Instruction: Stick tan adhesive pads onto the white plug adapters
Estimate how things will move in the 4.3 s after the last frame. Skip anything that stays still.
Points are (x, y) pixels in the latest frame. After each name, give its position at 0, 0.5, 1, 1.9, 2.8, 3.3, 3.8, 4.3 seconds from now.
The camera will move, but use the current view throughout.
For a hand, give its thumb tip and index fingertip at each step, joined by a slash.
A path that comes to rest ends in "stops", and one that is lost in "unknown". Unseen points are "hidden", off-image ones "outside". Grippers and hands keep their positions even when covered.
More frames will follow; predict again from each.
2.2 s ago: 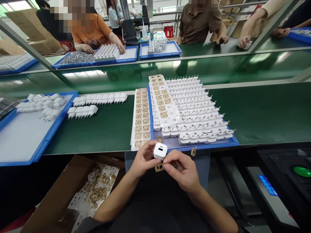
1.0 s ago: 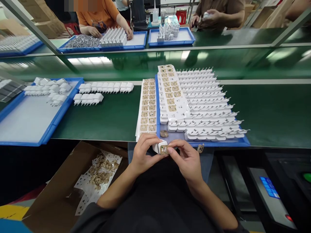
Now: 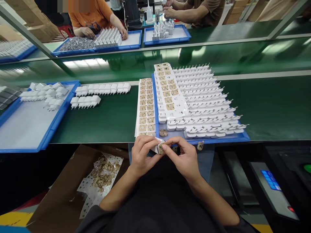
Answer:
white plug adapter: (158, 146) (159, 144) (157, 145) (160, 149) (160, 153) (159, 151) (147, 141) (114, 124)
tan adhesive pad: (161, 148) (162, 146) (159, 147) (160, 151) (161, 155) (161, 153) (172, 152) (164, 135)
left hand: (164, 149)/(160, 142) (160, 146)/(159, 142) (164, 150)/(154, 143) (165, 150)/(158, 149) (165, 152)/(160, 152) (166, 154)/(157, 149) (152, 144)/(146, 136) (119, 124)/(113, 117)
right hand: (164, 145)/(165, 145) (157, 147)/(164, 144) (156, 155)/(158, 139) (164, 146)/(161, 145) (163, 149)/(161, 148) (165, 148)/(161, 144) (174, 147)/(171, 146) (171, 139)/(166, 135)

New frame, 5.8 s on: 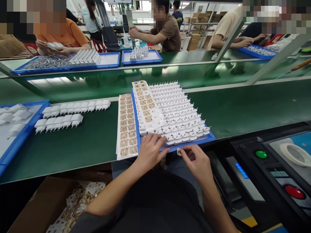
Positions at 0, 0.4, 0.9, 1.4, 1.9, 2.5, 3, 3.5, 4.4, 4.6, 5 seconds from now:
white plug adapter: (169, 140) (168, 140) (147, 155) (146, 157) (143, 157) stops
tan adhesive pad: (179, 152) (179, 153) (149, 172) (150, 167) (150, 160) (147, 160) stops
left hand: (168, 148)/(167, 139) (171, 145)/(170, 140) (144, 160)/(143, 146) (145, 164)/(143, 152) stops
right hand: (181, 150)/(183, 151) (185, 154)/(183, 154) (154, 169)/(154, 169) (154, 162)/(155, 163) (150, 155)/(152, 155) (147, 157)/(151, 155) (146, 157)/(151, 155) (146, 157)/(150, 155) (144, 159)/(148, 153) stops

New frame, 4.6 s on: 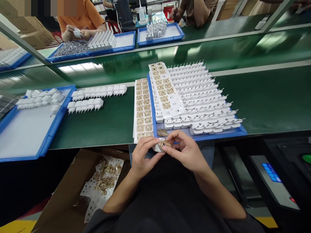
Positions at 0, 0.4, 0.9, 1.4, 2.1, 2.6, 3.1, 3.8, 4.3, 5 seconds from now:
white plug adapter: (159, 145) (159, 145) (160, 145) (161, 146) (163, 148) (161, 145) (163, 147) (164, 146) (165, 148) (131, 132)
tan adhesive pad: (164, 146) (164, 146) (165, 146) (163, 147) (164, 151) (162, 146) (164, 150) (165, 148) (166, 150) (164, 130)
left hand: (162, 150)/(160, 141) (162, 151)/(160, 140) (163, 151)/(160, 141) (164, 152)/(159, 142) (165, 153)/(161, 148) (162, 151)/(156, 144) (165, 152)/(160, 148) (165, 152)/(161, 147) (166, 154)/(162, 148) (133, 136)/(127, 127)
right hand: (162, 148)/(167, 142) (162, 147)/(167, 142) (163, 150)/(167, 143) (165, 142)/(167, 141) (163, 146)/(160, 142) (163, 149)/(159, 136) (165, 144)/(161, 141) (164, 146)/(162, 141) (169, 144)/(164, 139) (172, 135)/(168, 130)

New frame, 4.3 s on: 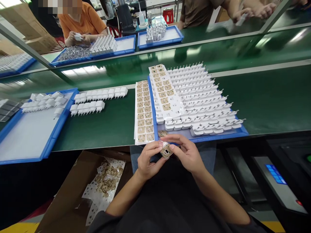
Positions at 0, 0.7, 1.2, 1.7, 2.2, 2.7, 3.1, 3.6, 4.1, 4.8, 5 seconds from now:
white plug adapter: (165, 150) (132, 133) (105, 106) stops
white plug adapter: hidden hidden hidden hidden hidden hidden hidden (171, 128) (170, 127) (161, 133) (161, 142)
tan adhesive pad: (166, 151) (164, 131) hidden hidden hidden hidden hidden hidden hidden hidden hidden
tan adhesive pad: hidden hidden hidden hidden hidden hidden (169, 108) (172, 108) (169, 125) (164, 151) (161, 157)
partly used sheet of tan pads: (166, 91) (166, 91) (166, 91) (166, 91) (165, 94) (165, 94) (162, 92) (163, 92) (160, 99) stops
left hand: (166, 155)/(162, 149) (134, 137)/(128, 129) (109, 106)/(106, 103) (112, 101)/(109, 99) (160, 107)/(159, 101) (168, 105)/(167, 97) (173, 112)/(170, 101) (166, 101)/(172, 99) (169, 121)/(166, 114) (155, 135)/(153, 123) (159, 149)/(157, 136)
right hand: (169, 145)/(165, 141) (172, 136)/(169, 131) (172, 139)/(168, 135) (176, 138)/(170, 136) (180, 104)/(176, 96) (180, 102)/(178, 98) (176, 109)/(174, 104) (180, 110)/(178, 109) (194, 136)/(193, 135) (172, 148)/(171, 148) (166, 152)/(166, 152)

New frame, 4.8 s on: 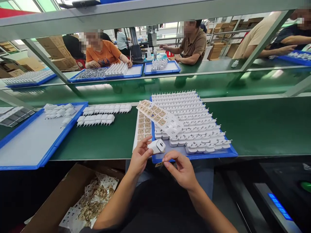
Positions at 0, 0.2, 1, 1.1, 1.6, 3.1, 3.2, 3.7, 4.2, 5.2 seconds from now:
white plug adapter: (157, 147) (157, 154) (153, 159) (152, 158) (152, 158) (150, 155) (150, 156) (150, 156) (151, 158) (115, 119)
tan adhesive pad: (159, 164) (156, 169) (158, 163) (157, 161) (155, 160) (153, 163) (153, 163) (152, 159) (153, 162) (160, 148)
left hand: (152, 149)/(151, 138) (154, 162)/(154, 150) (155, 165)/(153, 154) (155, 165)/(154, 154) (155, 165)/(154, 154) (153, 163)/(152, 160) (153, 163)/(151, 159) (153, 164)/(147, 156) (154, 164)/(150, 160) (119, 119)/(116, 116)
right hand: (166, 161)/(166, 161) (161, 165)/(161, 165) (162, 158)/(163, 158) (161, 157)/(161, 156) (160, 156)/(160, 156) (155, 157)/(155, 155) (156, 156)/(155, 155) (152, 162)/(152, 152) (156, 157)/(154, 156) (163, 146)/(160, 143)

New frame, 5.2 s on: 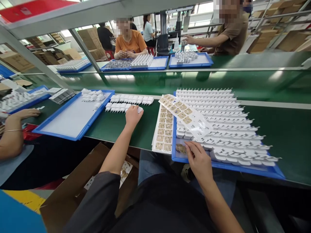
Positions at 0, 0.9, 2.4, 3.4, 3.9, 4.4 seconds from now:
tan adhesive pad: hidden hidden (240, 144) (185, 172) (186, 161) (184, 161)
partly used sheet of tan pads: hidden (188, 117) (191, 123) (195, 123) stops
left hand: (142, 111)/(139, 108) (178, 120)/(178, 115) (204, 146)/(201, 136) (182, 166)/(178, 153) (183, 165)/(183, 153) (182, 165)/(183, 153)
right hand: (187, 147)/(184, 143) (207, 122)/(204, 113) (252, 146)/(249, 143) (191, 168)/(190, 169) (192, 157)/(192, 157) (190, 157)/(190, 156)

